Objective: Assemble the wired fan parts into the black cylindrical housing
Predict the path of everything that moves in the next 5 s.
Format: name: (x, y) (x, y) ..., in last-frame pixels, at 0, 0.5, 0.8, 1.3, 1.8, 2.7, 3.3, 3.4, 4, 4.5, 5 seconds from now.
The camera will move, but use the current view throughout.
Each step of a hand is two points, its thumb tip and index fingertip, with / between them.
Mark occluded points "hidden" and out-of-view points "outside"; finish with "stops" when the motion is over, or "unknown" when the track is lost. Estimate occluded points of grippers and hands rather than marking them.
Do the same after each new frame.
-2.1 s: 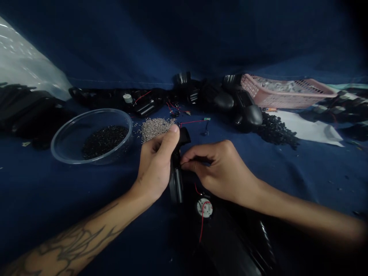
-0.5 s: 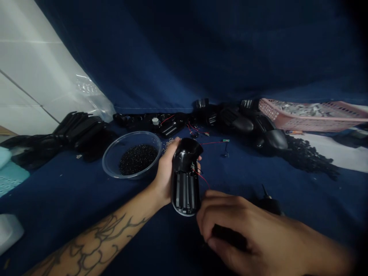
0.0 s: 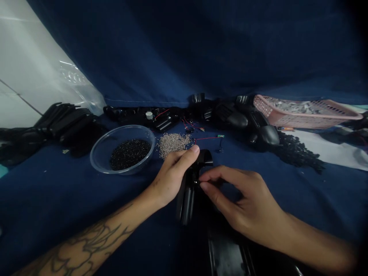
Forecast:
black housing half with battery compartment: (190, 188) (190, 188) (190, 189) (189, 189) (190, 189) (189, 193) (194, 196) (195, 196) (195, 198) (205, 201) (200, 191)
left hand: (198, 147)/(195, 175) (197, 146)/(188, 173) (197, 147)/(189, 174) (198, 147)/(202, 174) (197, 147)/(198, 175) (204, 151)/(189, 175) (211, 155)/(193, 179) (213, 155)/(193, 179) (214, 159)/(195, 183) (224, 159)/(201, 183) (208, 151)/(196, 177)
right hand: (207, 188)/(202, 184) (208, 186)/(203, 184) (207, 188)/(205, 191) (205, 197)/(198, 199) (208, 196)/(209, 215) (207, 198)/(201, 198) (211, 205)/(210, 214) (212, 206)/(211, 214) (212, 204)/(205, 209) (215, 204)/(217, 215) (212, 198)/(208, 195)

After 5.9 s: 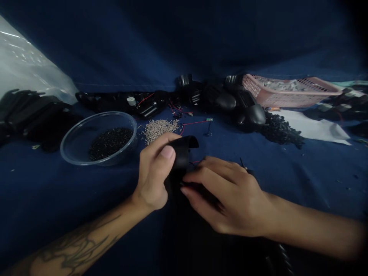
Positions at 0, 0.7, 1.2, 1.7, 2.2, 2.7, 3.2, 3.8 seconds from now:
black housing half with battery compartment: (179, 169) (179, 171) (186, 170) (190, 174) (192, 173) (193, 174) (189, 166) (189, 165)
left hand: (172, 146)/(188, 150) (173, 160)/(187, 155) (185, 185)/(194, 141) (199, 192)/(202, 143) (202, 190)/(203, 144) (208, 197)/(204, 146) (198, 188)/(198, 144) (191, 176)/(195, 144)
right hand: (189, 192)/(188, 186) (190, 197)/(189, 193) (196, 187)/(198, 191) (196, 184)/(199, 187) (193, 187)/(200, 190) (190, 192)/(194, 188) (191, 189)/(192, 187) (186, 192)/(192, 184)

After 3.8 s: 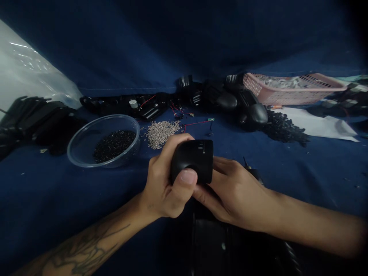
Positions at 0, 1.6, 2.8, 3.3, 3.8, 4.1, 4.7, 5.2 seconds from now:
black housing half with battery compartment: (192, 165) (207, 181) hidden (194, 170) (199, 173) (186, 159) (178, 152) (175, 146)
black housing half with wired motor: (210, 236) (210, 236) (210, 236) (210, 236) (210, 236) (210, 236) (208, 193) (219, 158)
left hand: (194, 175)/(198, 144) (217, 205)/(212, 153) unknown

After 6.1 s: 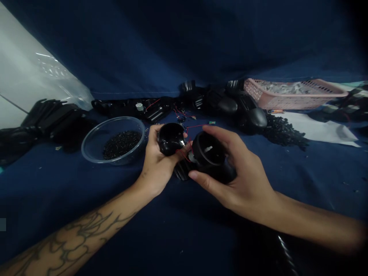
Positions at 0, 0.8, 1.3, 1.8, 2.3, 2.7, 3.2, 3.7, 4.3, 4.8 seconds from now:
black housing half with battery compartment: (174, 147) (189, 155) (195, 160) (197, 164) (181, 151) (181, 153) (183, 153) (184, 151) (180, 155) (177, 153)
black housing half with wired motor: (212, 159) (215, 147) (210, 157) (208, 165) (189, 152) (189, 153) (190, 153) (192, 152) (187, 155) (182, 151)
left hand: (192, 149)/(173, 132) (205, 175)/(193, 127) (212, 196)/(198, 128) (213, 186)/(203, 136) (201, 163)/(178, 126) (193, 165)/(181, 126) (198, 169)/(185, 129) (195, 166)/(187, 131) (180, 136)/(177, 134) (169, 124)/(170, 125)
right hand: (195, 174)/(206, 128) (197, 166)/(214, 121) (199, 162)/(203, 129) (206, 159)/(199, 129) (196, 159)/(195, 161) (195, 159)/(193, 164) (194, 160)/(196, 168) (194, 162)/(197, 167) (191, 163)/(190, 163) (193, 165)/(199, 174)

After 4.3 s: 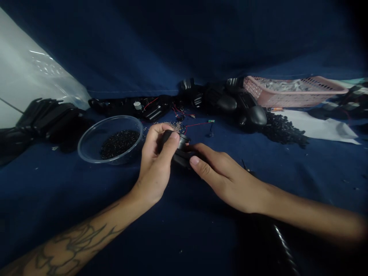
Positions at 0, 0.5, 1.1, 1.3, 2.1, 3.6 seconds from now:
black housing half with battery compartment: (178, 154) (175, 152) (179, 162) (181, 165) (183, 180) (174, 178)
black housing half with wired motor: (185, 153) (180, 150) (189, 171) (189, 171) (190, 188) (180, 179)
left hand: (178, 134)/(175, 132) (166, 122)/(167, 123) (199, 144)/(179, 131) (196, 142)/(180, 131) (195, 157)/(183, 147) (177, 146)/(173, 140)
right hand: (189, 162)/(189, 162) (191, 164)/(198, 173) (179, 198)/(188, 173) (182, 197)/(186, 171) (173, 234)/(179, 174) (181, 184)/(189, 196)

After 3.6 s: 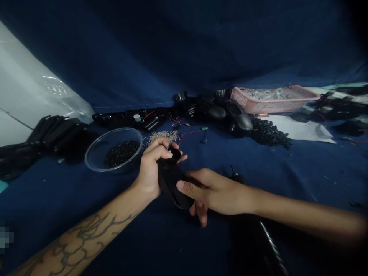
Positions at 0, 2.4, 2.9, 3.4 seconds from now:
black housing half with battery compartment: (171, 180) (173, 200) (174, 197) (165, 198)
black housing half with wired motor: (177, 181) (177, 200) (179, 198) (169, 199)
corded electric screwdriver: (259, 230) hidden (327, 88) hidden
left hand: (174, 154)/(170, 148) (180, 169)/(177, 162) (182, 167)/(179, 160) (174, 174)/(182, 156)

